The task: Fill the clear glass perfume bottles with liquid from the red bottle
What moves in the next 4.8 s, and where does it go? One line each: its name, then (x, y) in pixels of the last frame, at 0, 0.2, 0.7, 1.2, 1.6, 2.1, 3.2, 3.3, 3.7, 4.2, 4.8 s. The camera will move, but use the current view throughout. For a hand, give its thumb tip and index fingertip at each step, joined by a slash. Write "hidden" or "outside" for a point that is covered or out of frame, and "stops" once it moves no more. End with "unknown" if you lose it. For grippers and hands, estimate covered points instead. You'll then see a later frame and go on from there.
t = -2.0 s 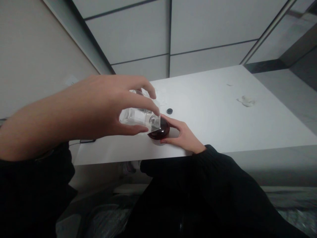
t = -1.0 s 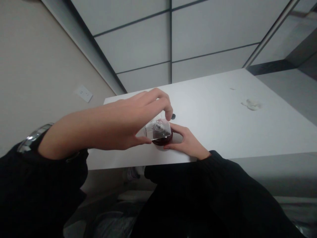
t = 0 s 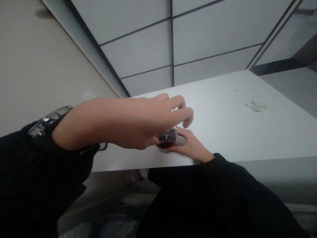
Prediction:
red bottle: (167, 139) (167, 140) (168, 140) (165, 139) (164, 138) (165, 139) (167, 141) (166, 140) (180, 143) (172, 143) (170, 142)
clear square glass perfume bottle: (167, 131) (169, 131) (170, 133) (159, 127) (144, 124) (155, 113) (139, 137) (140, 142) (154, 147) (156, 149) (156, 149)
left hand: (165, 142)/(177, 132) (171, 145)/(179, 133) (166, 141)/(176, 130) (163, 144)/(174, 122) (148, 138)/(156, 111) (158, 121)/(151, 105) (143, 145)/(134, 132) (144, 151)/(135, 137) (156, 157)/(149, 140) (158, 160)/(151, 140) (158, 160)/(151, 140)
right hand: (164, 149)/(163, 136) (164, 149)/(164, 138) (165, 149)/(164, 138) (164, 150)/(160, 125) (163, 150)/(161, 123) (164, 150)/(162, 126) (161, 157)/(169, 126) (158, 155)/(169, 127) (169, 154)/(182, 132) (169, 155)/(169, 131) (171, 153)/(163, 130)

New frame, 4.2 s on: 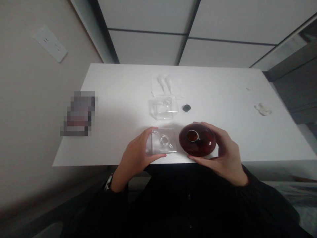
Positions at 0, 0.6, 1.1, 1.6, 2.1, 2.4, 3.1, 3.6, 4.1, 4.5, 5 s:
right hand: (187, 154)/(199, 124) (191, 151)/(192, 122) (193, 150)/(190, 121) (194, 150)/(188, 121) (195, 148)/(187, 120) (195, 148)/(187, 119) (198, 148)/(188, 119) (199, 147)/(189, 119) (201, 144)/(189, 118) (202, 143)/(189, 119) (203, 145)/(191, 116)

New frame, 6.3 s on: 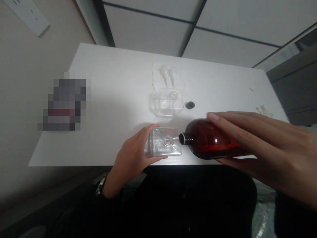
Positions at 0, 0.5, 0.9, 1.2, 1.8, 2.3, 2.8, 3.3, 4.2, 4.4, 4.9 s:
red bottle: (217, 139) (218, 139) (221, 139) (223, 138) (225, 139) (222, 139) (228, 137) (232, 135) (235, 142) (238, 139) (234, 137)
clear square glass perfume bottle: (164, 142) (164, 142) (165, 142) (165, 142) (164, 141) (164, 141) (165, 141) (152, 137) (142, 101) (151, 100) (161, 114)
clear square glass perfume bottle: (166, 103) (166, 103) (166, 103) (166, 103) (166, 103) (166, 103) (166, 103) (166, 103) (166, 103) (166, 103) (177, 114)
left hand: (164, 155)/(159, 127) (164, 156)/(159, 127) (164, 155)/(159, 127) (163, 156)/(158, 127) (163, 156)/(159, 126) (164, 156)/(159, 127) (164, 156)/(158, 126) (153, 149)/(146, 121) (147, 113)/(140, 81) (159, 112)/(157, 76) (172, 126)/(171, 93)
right hand: (220, 146)/(207, 115) (222, 144)/(211, 113) (230, 141)/(217, 114) (234, 143)/(224, 114) (232, 156)/(225, 117) (230, 156)/(221, 118) unknown

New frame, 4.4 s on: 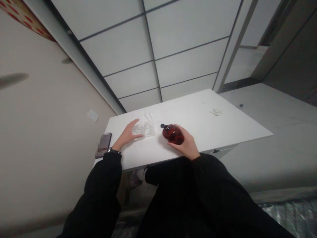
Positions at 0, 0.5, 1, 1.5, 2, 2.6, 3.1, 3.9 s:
red bottle: (173, 134) (172, 134) (169, 133) (166, 133) stops
clear square glass perfume bottle: (138, 131) (142, 135) (144, 143) stops
clear square glass perfume bottle: (149, 129) (153, 134) (155, 140) stops
left hand: (143, 135)/(139, 121) (148, 139)/(144, 125) (154, 149)/(146, 129) (151, 148)/(146, 130) (152, 148)/(143, 129) stops
right hand: (167, 143)/(172, 125) (166, 142)/(172, 125) (166, 141)/(167, 123) (167, 138)/(162, 125) (170, 136)/(160, 125) (171, 134)/(158, 125) stops

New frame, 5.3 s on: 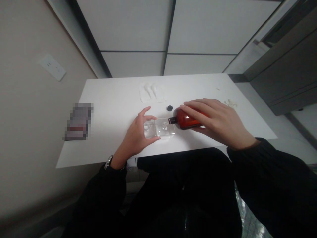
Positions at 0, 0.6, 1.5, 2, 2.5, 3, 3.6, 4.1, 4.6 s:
red bottle: (190, 117) (191, 117) (192, 115) (193, 114) (195, 113) stops
right hand: (192, 120)/(180, 107) (193, 119)/(180, 107) (194, 119)/(179, 106) (195, 118)/(179, 105) (196, 117)/(179, 104) (196, 118)/(178, 105) (194, 118)/(178, 104) stops

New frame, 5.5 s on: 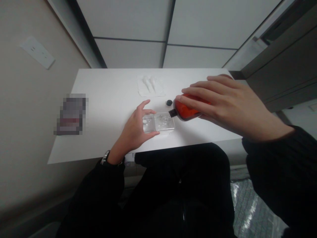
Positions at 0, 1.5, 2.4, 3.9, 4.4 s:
red bottle: (195, 104) (199, 112) (200, 109) (201, 106) (198, 104)
clear square glass perfume bottle: (149, 123) (145, 127) (140, 118) (142, 113) (146, 112)
left hand: (158, 133)/(151, 101) (153, 134)/(141, 101) (152, 127)/(145, 97) (150, 121)/(145, 93) (156, 118)/(150, 87)
right hand: (197, 107)/(173, 99) (190, 118)/(203, 97) (193, 116)/(206, 94) (196, 112)/(212, 97) (192, 110)/(206, 93)

